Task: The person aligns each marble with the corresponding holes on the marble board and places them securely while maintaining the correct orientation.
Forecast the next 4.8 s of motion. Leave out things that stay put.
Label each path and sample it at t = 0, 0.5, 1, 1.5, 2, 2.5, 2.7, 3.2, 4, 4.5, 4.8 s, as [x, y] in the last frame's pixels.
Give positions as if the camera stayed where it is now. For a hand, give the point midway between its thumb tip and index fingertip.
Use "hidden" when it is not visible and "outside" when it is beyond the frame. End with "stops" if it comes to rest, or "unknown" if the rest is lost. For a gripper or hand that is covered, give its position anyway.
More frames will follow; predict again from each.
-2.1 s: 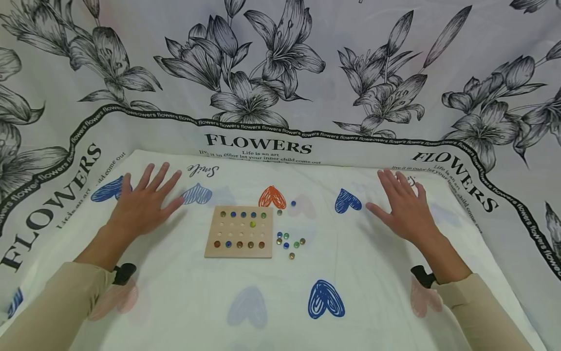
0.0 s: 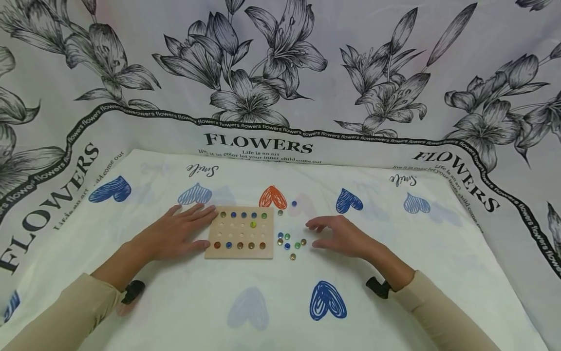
dark amber glass marble: [303, 242] [303, 242] [303, 242] [304, 241] [305, 241] [299, 235] [292, 233] [274, 225] [242, 220] [230, 220] [223, 221]
right hand: [303, 237] [298, 242] [296, 242] [295, 242] [295, 244] [289, 238] [283, 236] [265, 228] [233, 223] [220, 223] [214, 223]

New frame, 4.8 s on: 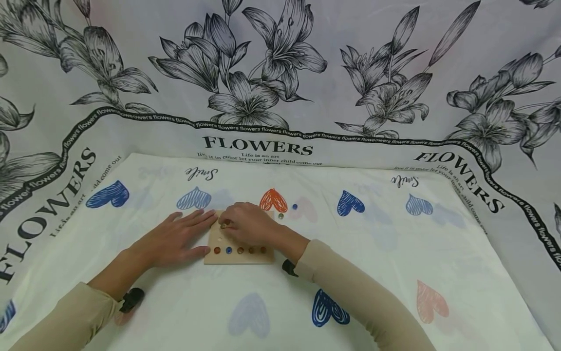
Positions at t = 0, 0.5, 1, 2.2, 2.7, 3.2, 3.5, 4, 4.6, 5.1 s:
green glass marble: [298, 249] [298, 249] [298, 249] [298, 249] [298, 249] [298, 249] [298, 249] [299, 248] [291, 240] [277, 234]
right hand: [213, 227] [209, 227] [210, 224] [276, 236] [291, 247] [290, 251] [290, 250] [289, 251] [283, 242] [268, 236]

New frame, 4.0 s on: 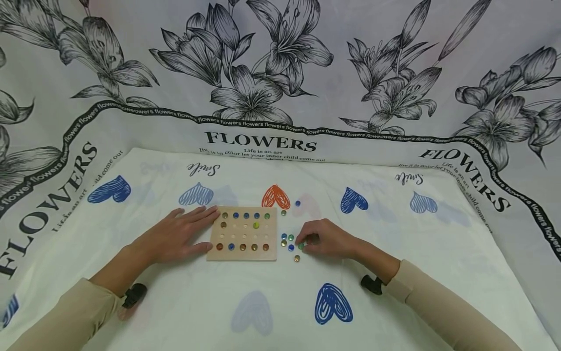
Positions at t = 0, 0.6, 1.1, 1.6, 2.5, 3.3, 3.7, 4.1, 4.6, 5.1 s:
green glass marble: [302, 246] [294, 238] [280, 231] [265, 229] [228, 231] [220, 234] stops
right hand: [292, 249] [286, 239] [271, 234] [256, 231] [219, 233] [209, 237] [210, 237] [222, 230] [253, 244] [276, 256]

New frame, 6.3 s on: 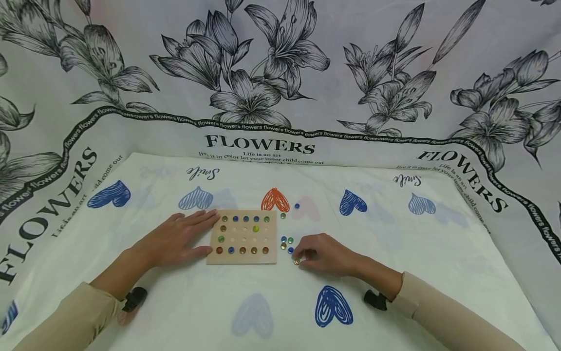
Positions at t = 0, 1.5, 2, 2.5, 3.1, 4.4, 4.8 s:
light amber glass marble: [296, 261] [258, 235] [243, 224] [234, 225] stops
right hand: [289, 265] [250, 237] [234, 227] [226, 228] [222, 229] [271, 200] [289, 205]

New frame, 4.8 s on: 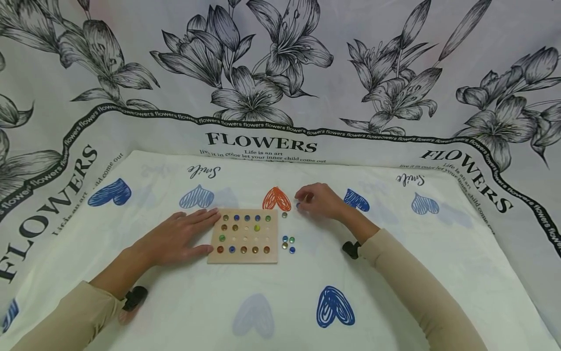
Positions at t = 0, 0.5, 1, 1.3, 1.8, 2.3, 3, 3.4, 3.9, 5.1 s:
blue glass marble: [298, 205] [299, 205] [297, 204] [294, 203] [270, 211] [243, 226] [233, 236] stops
right hand: [291, 204] [292, 206] [290, 207] [287, 205] [262, 215] [234, 230] [224, 238] [224, 238] [249, 223] [277, 216]

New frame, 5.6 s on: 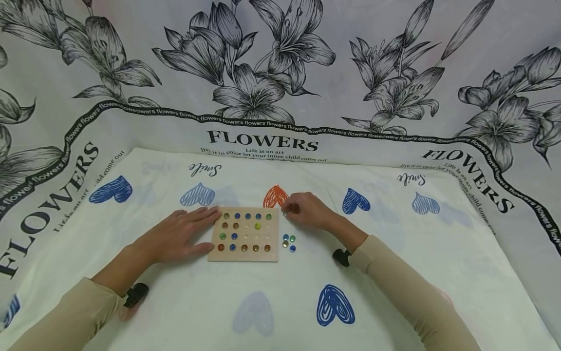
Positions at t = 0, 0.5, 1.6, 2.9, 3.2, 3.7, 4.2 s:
clear greenish glass marble: [284, 213] [280, 211] [246, 223] stops
right hand: [278, 215] [273, 213] [239, 225] [266, 221] [276, 234] [284, 247] [285, 250]

